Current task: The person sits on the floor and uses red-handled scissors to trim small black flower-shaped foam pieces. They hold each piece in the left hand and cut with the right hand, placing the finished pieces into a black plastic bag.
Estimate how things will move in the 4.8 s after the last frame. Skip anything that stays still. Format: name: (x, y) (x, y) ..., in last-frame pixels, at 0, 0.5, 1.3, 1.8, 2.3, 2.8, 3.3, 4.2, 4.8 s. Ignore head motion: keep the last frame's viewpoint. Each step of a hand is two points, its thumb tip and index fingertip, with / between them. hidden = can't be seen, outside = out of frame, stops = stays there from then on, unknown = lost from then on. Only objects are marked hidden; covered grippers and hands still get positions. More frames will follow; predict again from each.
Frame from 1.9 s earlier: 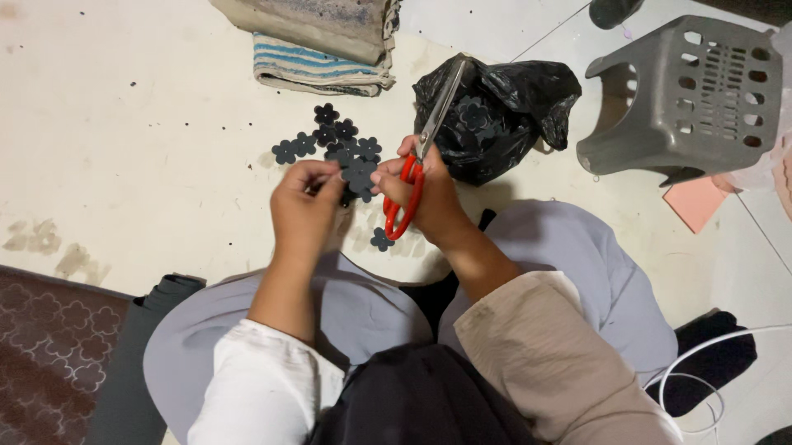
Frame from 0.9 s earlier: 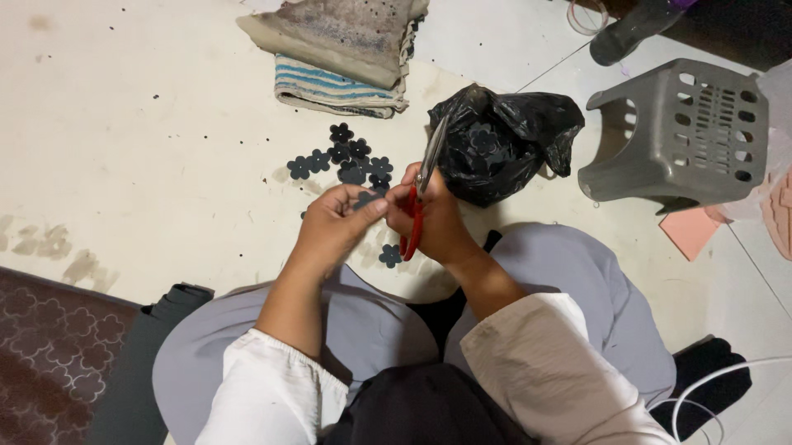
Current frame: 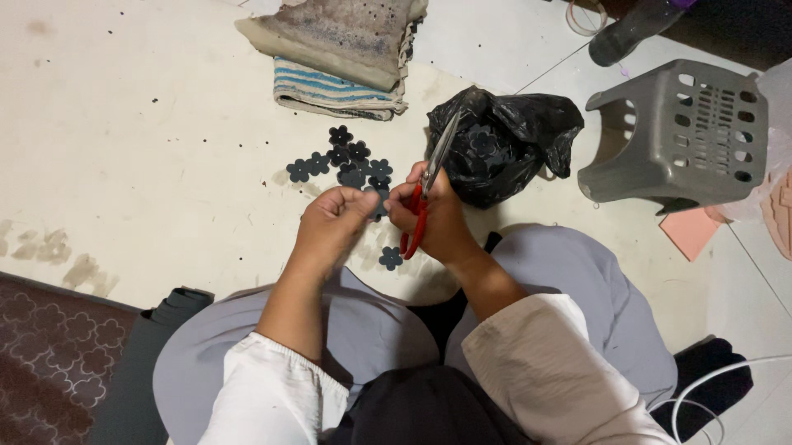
red-handled scissors: (424, 192) (424, 192) (421, 187) (417, 188) (431, 189) (528, 146) (451, 162) (416, 190) (426, 181)
black foam flower piece: (375, 201) (375, 202) (372, 204) (370, 205) (354, 204) (314, 211) (315, 211) (377, 200) (379, 203)
left hand: (365, 195)/(367, 202) (368, 194)/(374, 207) (364, 205)/(369, 208) (361, 206)/(365, 207) (340, 195)/(347, 186) (319, 217)/(312, 202) (329, 217)/(313, 214) (373, 196)/(376, 200) (378, 202)/(376, 197)
right hand: (388, 207)/(408, 183) (388, 205)/(410, 184) (384, 210)/(403, 185) (383, 213)/(399, 187) (411, 188)/(423, 176) (488, 140)/(521, 132) (417, 173)/(443, 150) (387, 211)/(399, 184) (392, 197)/(411, 176)

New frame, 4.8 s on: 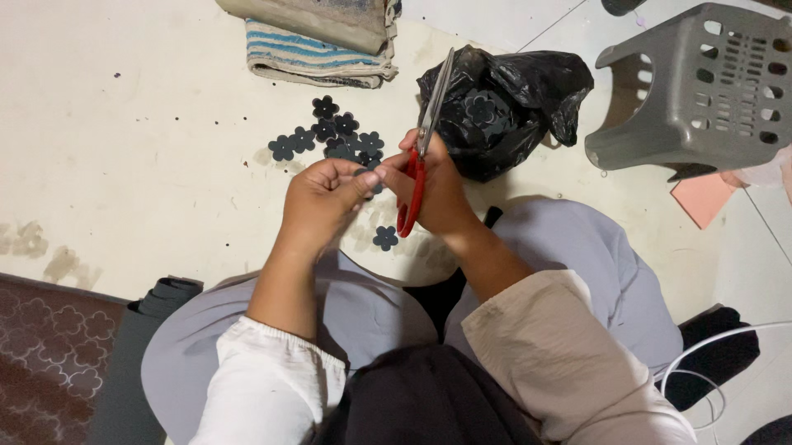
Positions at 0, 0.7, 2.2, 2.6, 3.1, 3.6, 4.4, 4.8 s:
red-handled scissors: (421, 151) (421, 149) (422, 151) (416, 150) (428, 149) (448, 142) (433, 155) (426, 155)
left hand: (369, 175)/(367, 170) (362, 172)/(367, 167) (359, 176)/(364, 166) (355, 174)/(362, 163) (363, 171)/(364, 155) (363, 176)/(359, 153) (339, 153)/(359, 169) (362, 168)/(365, 173)
right hand: (384, 170)/(404, 146) (383, 171)/(403, 147) (384, 170)/(405, 145) (380, 175)/(403, 146) (387, 166)/(412, 143) (405, 158)/(426, 137) (390, 177)/(412, 153) (385, 181)/(408, 153)

